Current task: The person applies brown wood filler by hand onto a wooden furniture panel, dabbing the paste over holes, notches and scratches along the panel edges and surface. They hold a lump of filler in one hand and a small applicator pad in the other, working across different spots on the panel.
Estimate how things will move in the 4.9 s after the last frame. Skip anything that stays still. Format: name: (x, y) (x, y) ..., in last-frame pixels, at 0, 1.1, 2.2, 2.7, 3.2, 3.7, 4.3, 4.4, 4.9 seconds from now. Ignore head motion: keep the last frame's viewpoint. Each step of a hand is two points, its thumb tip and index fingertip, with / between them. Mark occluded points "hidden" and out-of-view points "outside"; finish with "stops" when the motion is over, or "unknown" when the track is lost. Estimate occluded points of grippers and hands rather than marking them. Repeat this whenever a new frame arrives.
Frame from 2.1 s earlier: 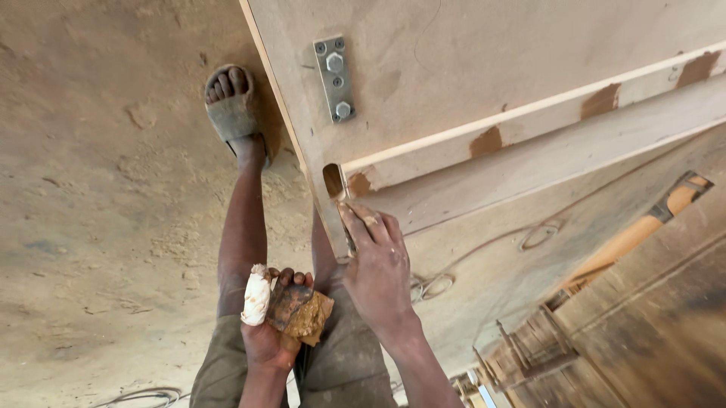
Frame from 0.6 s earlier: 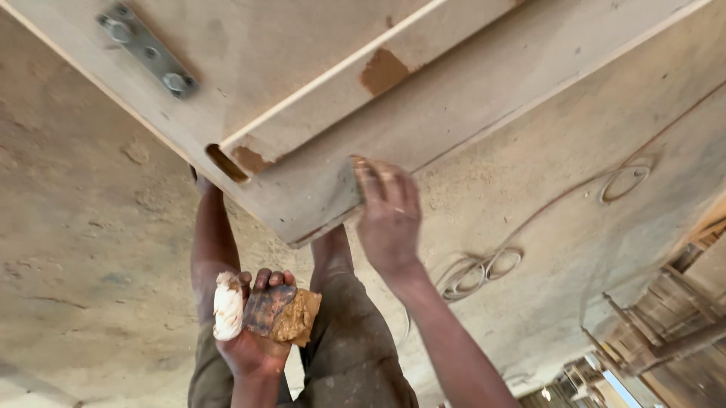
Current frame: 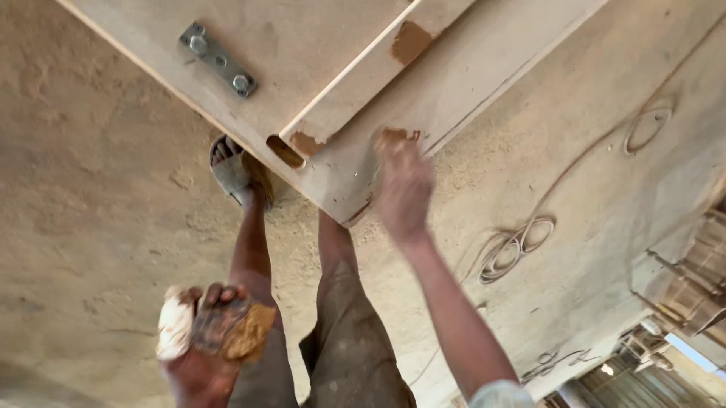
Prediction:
rusty metal plate with lump of brown filler: (233, 329) (287, 334) (296, 225) (266, 239) (257, 260) (241, 271) (226, 289) stops
small flat filler applicator blade: (386, 153) (348, 225) (355, 261) (333, 251) (340, 238) (333, 222) (346, 203) (354, 165) (337, 205)
left hand: (176, 311)/(195, 301) (242, 316)/(255, 302) (231, 213)/(247, 180) (195, 229)/(213, 189) (195, 247)/(209, 219) (168, 271)/(192, 234) (164, 277)/(184, 250) (158, 284)/(182, 255) (166, 281)/(187, 255)
right hand: (393, 163)/(386, 131) (363, 226)/(347, 201) (366, 268)/(347, 254) (332, 255)/(326, 229) (357, 252)/(336, 223) (345, 225)/(319, 196) (359, 216)/(340, 184) (369, 177)/(357, 143) (352, 219)/(335, 187)

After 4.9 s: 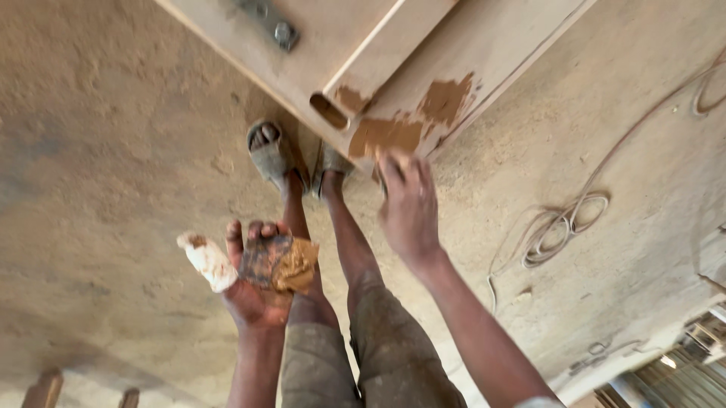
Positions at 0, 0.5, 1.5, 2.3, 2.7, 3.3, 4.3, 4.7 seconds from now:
rusty metal plate with lump of brown filler: (278, 263) (272, 269) (307, 269) (324, 272) (327, 281) (299, 292) (272, 316) (282, 309)
small flat filler applicator blade: (382, 172) (384, 156) (398, 188) (420, 168) (381, 214) (361, 227) (374, 206) (427, 188)
left hand: (218, 251)/(236, 227) (211, 261)/(230, 237) (251, 250)/(267, 233) (272, 261)/(286, 239) (274, 274)/(288, 249) (236, 283)/(256, 255) (212, 300)/(235, 280) (219, 295)/(246, 277)
right hand: (398, 187)/(379, 153) (400, 164)/(384, 131) (423, 204)/(399, 170) (433, 188)/(423, 151) (396, 216)/(384, 192) (364, 239)/(367, 213) (379, 209)/(379, 187) (429, 197)/(433, 168)

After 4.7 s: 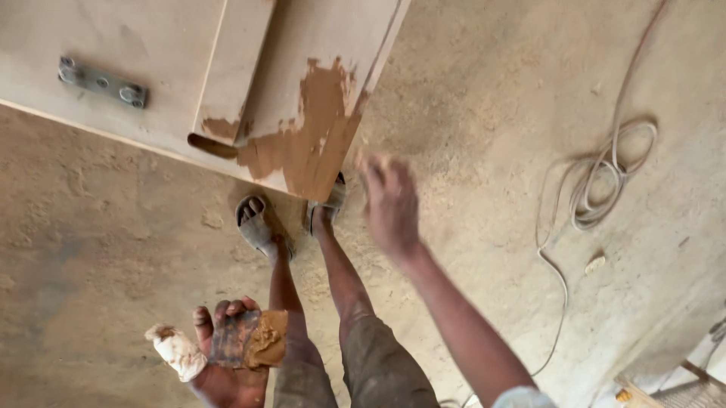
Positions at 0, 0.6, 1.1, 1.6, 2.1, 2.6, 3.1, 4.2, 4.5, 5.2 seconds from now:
rusty metal plate with lump of brown filler: (250, 339) (285, 306) (302, 297) (306, 295) (313, 284) (325, 289) (312, 309) (375, 142) (379, 110) (448, 48)
small flat filler applicator blade: (365, 176) (356, 127) (311, 216) (393, 19) (376, 86) (365, 91) (372, 49) outside (421, 39) outside
left hand: (176, 339)/(204, 315) (219, 300)/(240, 276) (227, 294)/(254, 270) (236, 285)/(263, 271) (243, 273)/(269, 252) (261, 277)/(281, 254) (238, 300)/(263, 282) (286, 147)/(311, 120) (277, 120)/(306, 89) (350, 60)/(375, 43)
right hand: (374, 185)/(362, 154) (355, 126)/(355, 99) (323, 229)/(315, 207) (399, 31)/outside (379, 86)/(372, 47) (369, 81)/(366, 67) (374, 36)/(374, 37) outside (429, 29)/(402, 25) outside

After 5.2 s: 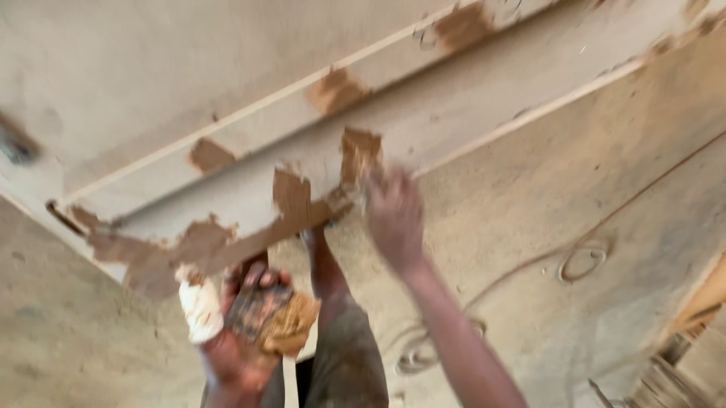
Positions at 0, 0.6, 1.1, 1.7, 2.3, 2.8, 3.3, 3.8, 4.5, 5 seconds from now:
rusty metal plate with lump of brown filler: (272, 318) (253, 322) (192, 336) (190, 340) (201, 336) (205, 329) (190, 332) (205, 332) (230, 331) (238, 326)
small flat filler applicator blade: (366, 187) (349, 153) (346, 214) (322, 253) (386, 191) (409, 172) (269, 264) (288, 244) (339, 244) (361, 236)
left hand: (195, 289)/(238, 271) (175, 298)/(216, 274) (99, 311)/(158, 281) (105, 309)/(154, 293) (117, 309)/(165, 294) (119, 302)/(174, 282) (94, 309)/(150, 283) (111, 301)/(172, 272) (132, 312)/(185, 288) (146, 311)/(194, 279)
right hand: (381, 183)/(370, 157) (369, 164)/(360, 132) (354, 227)/(349, 202) (334, 261)/(327, 230) (386, 201)/(397, 179) (413, 185)/(418, 163) (283, 279)/(275, 246) (292, 253)/(299, 228) (345, 258)/(328, 235) (360, 258)/(357, 232)

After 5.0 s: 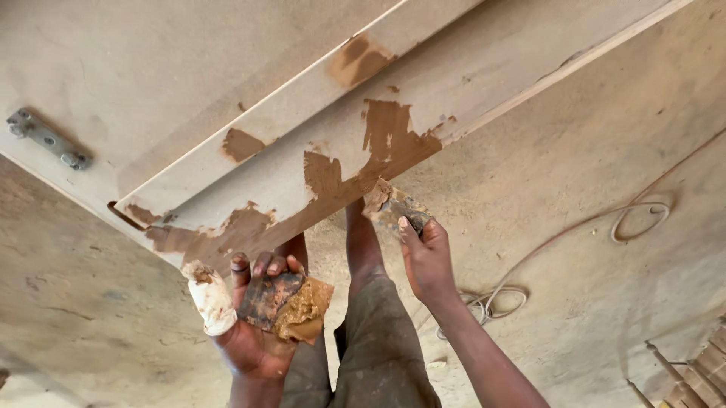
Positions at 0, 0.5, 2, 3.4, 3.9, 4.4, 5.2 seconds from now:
rusty metal plate with lump of brown filler: (286, 305) (295, 304) (288, 309) (284, 311) (300, 303) (311, 305) (313, 300)
small flat filler applicator blade: (396, 211) (445, 153) (439, 169) (479, 126) (503, 106) (377, 181) (538, 77)
left hand: (203, 296)/(241, 264) (223, 287)/(254, 266) (213, 286)/(250, 271) (211, 295)/(246, 276) (233, 282)/(271, 262) (245, 278)/(275, 259) (260, 270)/(283, 265)
right hand: (396, 233)/(392, 207) (448, 179)/(443, 154) (448, 173)/(437, 153) (485, 134)/(495, 110) (508, 104)/(517, 94) (384, 190)/(387, 168) (538, 80)/(553, 59)

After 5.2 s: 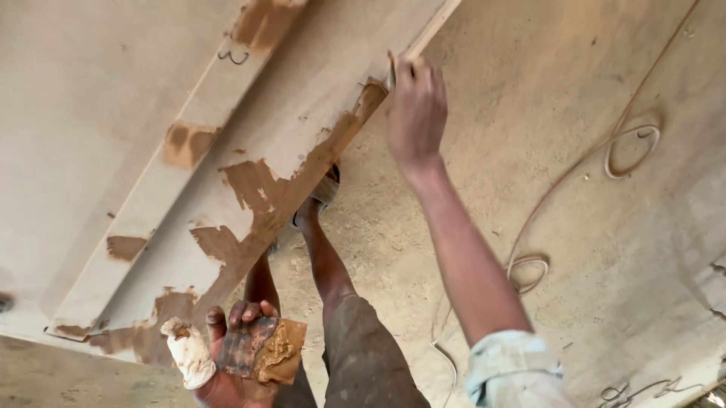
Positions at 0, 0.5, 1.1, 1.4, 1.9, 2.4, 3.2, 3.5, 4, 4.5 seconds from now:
rusty metal plate with lump of brown filler: (261, 349) (265, 340) (280, 335) (278, 334) (300, 307) (288, 189) (270, 70) (327, 46) (336, 78) (344, 143)
small flat filler applicator blade: (392, 73) (312, 202) (304, 200) (406, 56) (409, 76) (354, 157) (370, 142) (384, 119) (444, 87) (395, 109)
left hand: (196, 338)/(222, 325) (221, 309)/(221, 307) (226, 304)/(230, 300) (229, 299)/(234, 307) (259, 268)/(271, 284) (200, 161)/(230, 138) (175, 39)/(187, 14) (264, 10)/outside (258, 38)/(256, 29) (278, 104)/(278, 84)
right hand: (395, 75)/(398, 52) (322, 205)/(311, 179) (317, 200)/(313, 177) (411, 55)/(409, 27) (417, 77)/(412, 43) (371, 178)/(348, 145) (386, 161)/(346, 112) (393, 138)/(366, 90) (467, 105)/(445, 61) (407, 109)/(394, 81)

